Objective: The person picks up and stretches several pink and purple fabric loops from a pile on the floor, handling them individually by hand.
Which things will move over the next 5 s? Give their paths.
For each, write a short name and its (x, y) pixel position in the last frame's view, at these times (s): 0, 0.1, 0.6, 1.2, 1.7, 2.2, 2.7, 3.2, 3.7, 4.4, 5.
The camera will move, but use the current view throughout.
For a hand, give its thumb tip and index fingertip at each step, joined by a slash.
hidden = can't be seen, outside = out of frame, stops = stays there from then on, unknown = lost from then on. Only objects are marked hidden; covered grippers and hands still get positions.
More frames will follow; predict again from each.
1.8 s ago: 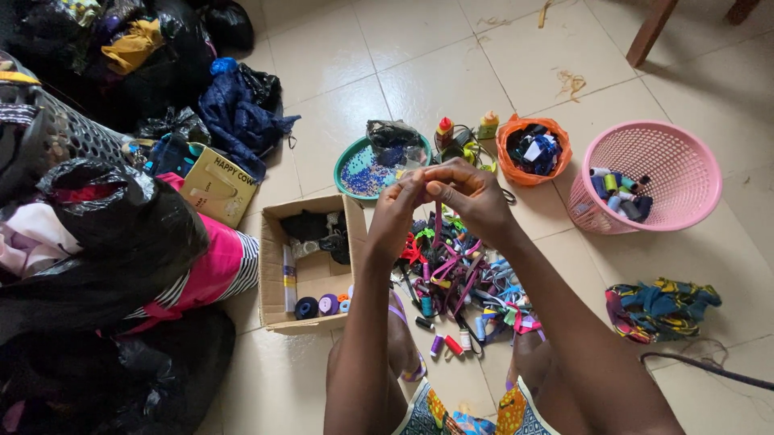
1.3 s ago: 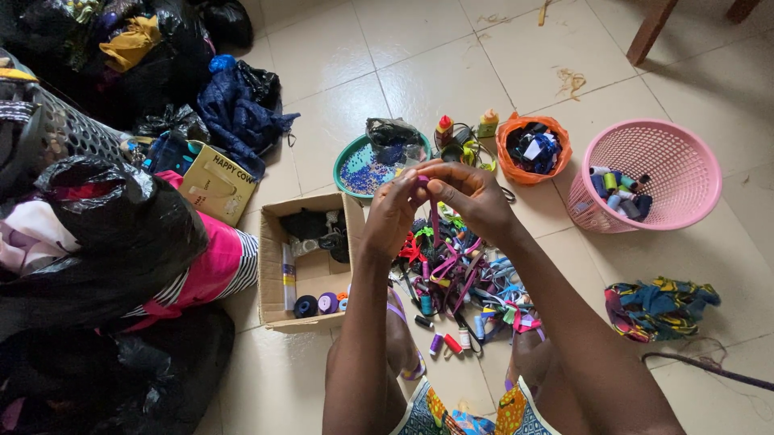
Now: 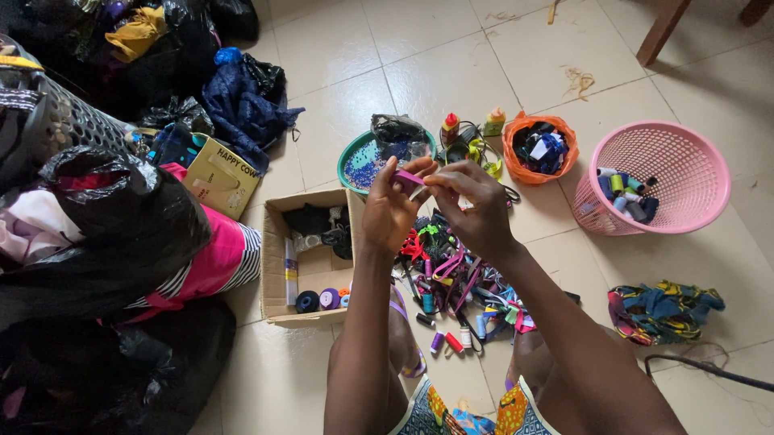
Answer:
magenta fabric ribbon: (409, 178) (407, 178) (401, 175) (411, 166) (429, 168) (462, 163) (445, 146) (393, 180) (420, 192) (418, 190) (428, 191)
left hand: (386, 163)/(407, 176) (387, 161)/(404, 180) (378, 159)/(395, 180) (391, 164)/(411, 155) (423, 177)/(431, 171) (452, 191)/(452, 197) (275, 173)/(291, 177) (366, 162)/(392, 147) (404, 164)/(427, 167) (404, 162)/(439, 165) (419, 170)/(444, 171)
right hand: (433, 190)/(427, 180) (430, 191)/(424, 182) (424, 196)/(416, 182) (427, 198)/(418, 190) (454, 174)/(439, 172) (498, 147)/(478, 136) (637, 108)/(627, 95) (441, 192)/(442, 185) (424, 200)/(420, 177) (427, 193)/(424, 179) (436, 190)/(426, 174)

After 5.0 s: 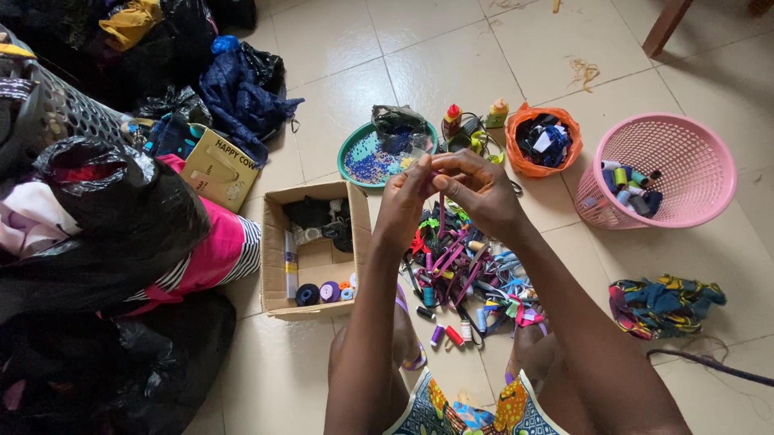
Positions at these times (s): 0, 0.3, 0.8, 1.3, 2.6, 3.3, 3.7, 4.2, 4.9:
magenta fabric ribbon: (431, 182) (428, 176) (415, 173) (407, 175) (424, 154) (459, 150) (442, 124) (386, 167) (424, 177)
left hand: (421, 160)/(447, 161) (409, 154)/(432, 166) (394, 153)/(429, 154) (384, 155)/(406, 177) (418, 161)/(426, 151) (436, 176)/(445, 183) (279, 164)/(292, 163) (348, 159)/(364, 157) (417, 156)/(436, 174)
right hand: (439, 181)/(428, 164) (438, 187)/(430, 158) (434, 184)/(434, 171) (428, 188)/(425, 178) (447, 171)/(433, 167) (522, 122)/(497, 112) (636, 100)/(608, 94) (464, 149)/(446, 152) (431, 182)/(426, 165)

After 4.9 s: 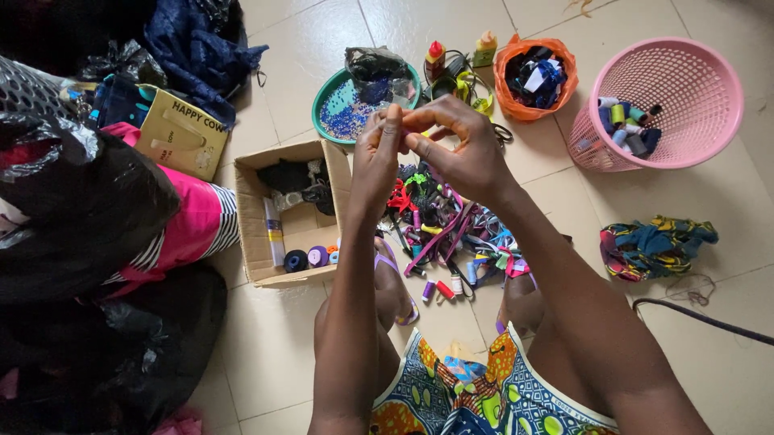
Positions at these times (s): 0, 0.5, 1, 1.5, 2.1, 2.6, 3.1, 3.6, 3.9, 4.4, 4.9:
magenta fabric ribbon: (403, 135) (403, 133) (405, 129) (392, 123) (381, 127) (378, 126) (377, 122) (386, 105) (403, 105) (429, 112) (455, 70)
left hand: (393, 111)/(417, 130) (384, 109)/(420, 108) (386, 110)/(411, 114) (368, 104)/(405, 106) (357, 106)/(397, 106) (354, 106)/(390, 107) (349, 107)/(383, 109) (377, 112)/(387, 94) (398, 115)/(403, 101) (433, 131)/(427, 122) (358, 114)/(383, 116)
right hand: (409, 141)/(403, 120) (416, 132)/(405, 117) (414, 139)/(402, 113) (420, 133)/(413, 117) (406, 142)/(400, 132) (405, 144)/(400, 130) (402, 148)/(396, 134) (406, 146)/(395, 137) (423, 128)/(410, 125) (454, 100)/(438, 101) (581, 26)/(566, 19)

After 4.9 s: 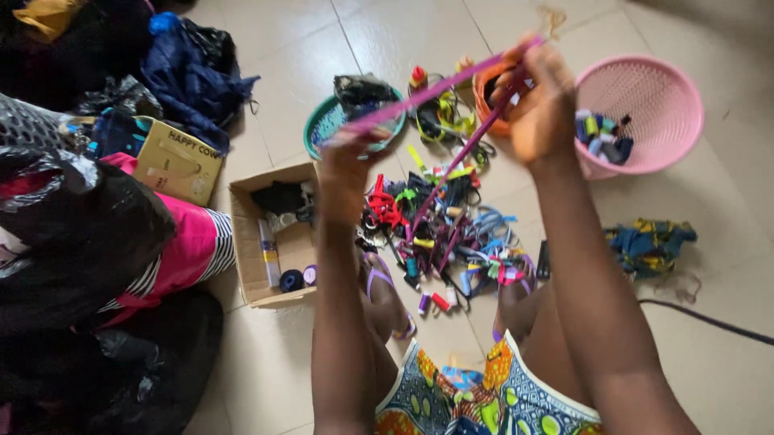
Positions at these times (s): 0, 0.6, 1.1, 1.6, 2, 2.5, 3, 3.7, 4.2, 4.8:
magenta fabric ribbon: (429, 92) (360, 145) (376, 150) (373, 147) (375, 151) (368, 148) (359, 151) (350, 146) (359, 128) (380, 130)
left hand: (341, 136)/(365, 136) (338, 137)/(357, 128) (362, 129)/(384, 130) (349, 130)/(369, 134) (359, 134)/(387, 136) (346, 131)/(376, 130) (338, 129)/(354, 156) (325, 131)/(354, 133) (347, 131)/(362, 117) (375, 143)/(382, 135)
right hand: (540, 48)/(526, 43) (423, 141)/(423, 131) (386, 153)/(377, 135) (378, 161)/(376, 137) (382, 157)/(375, 136) (389, 152)/(386, 140) (382, 162)/(374, 148) (378, 168)/(369, 156) (382, 169)/(371, 157) (408, 135)/(392, 131)

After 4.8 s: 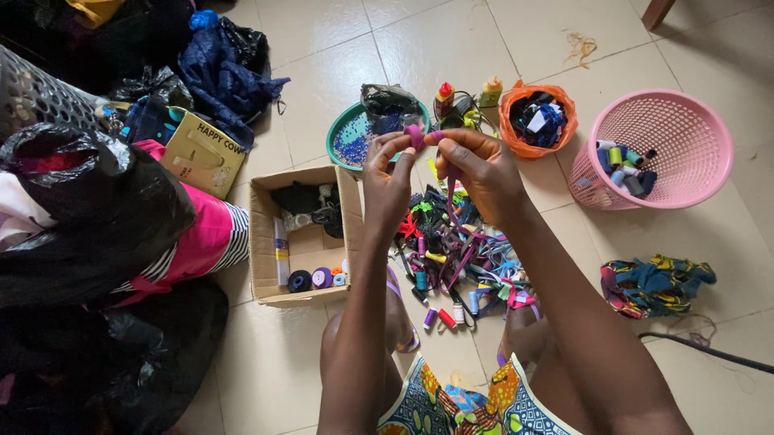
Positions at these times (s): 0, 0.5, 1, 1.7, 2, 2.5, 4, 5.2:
magenta fabric ribbon: (417, 138) (441, 140) (423, 122) (415, 160) (416, 161) (416, 166) (394, 160) (404, 156)
left hand: (410, 150)/(418, 143) (435, 162)/(433, 163) (287, 142)/(305, 138) (403, 147)/(419, 145) (402, 143)/(427, 144) (402, 147)/(416, 159) (368, 135)/(403, 137) (374, 139)/(400, 147)
right hand: (447, 145)/(430, 140) (478, 124)/(457, 113) (573, 77)/(559, 69) (425, 166)/(419, 144) (429, 161)/(422, 145) (430, 160)/(418, 147) (417, 169)/(413, 149) (414, 167)/(412, 145)

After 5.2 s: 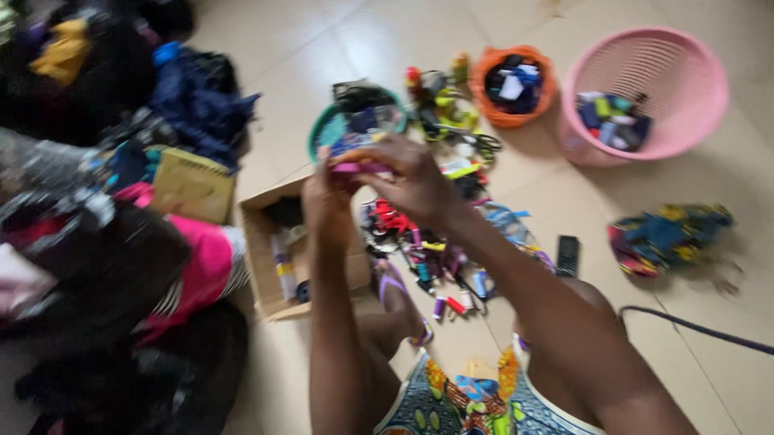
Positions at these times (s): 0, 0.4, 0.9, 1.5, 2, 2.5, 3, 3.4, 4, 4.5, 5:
magenta fabric ribbon: (348, 168) (339, 178) (338, 175) (337, 170) (337, 163) (348, 150) (369, 148) (380, 152) (418, 121) (301, 166) (362, 168)
left hand: (320, 155)/(349, 157) (312, 156)/(350, 156) (317, 155)/(353, 153) (315, 156)/(344, 152) (312, 156)/(343, 149) (344, 156)/(352, 142) (367, 159)/(372, 153) (392, 163)/(382, 160) (378, 165)/(397, 166) (270, 167)/(289, 168) (346, 147)/(375, 149)
right hand: (355, 179)/(346, 158) (358, 182)/(354, 173) (359, 181)/(350, 173) (366, 176)/(352, 165) (361, 184)/(356, 170) (372, 172)/(363, 169) (395, 138)/(382, 138) (405, 130)/(388, 128) (490, 64)/(474, 53) (494, 76)/(496, 65) (364, 169)/(352, 152)

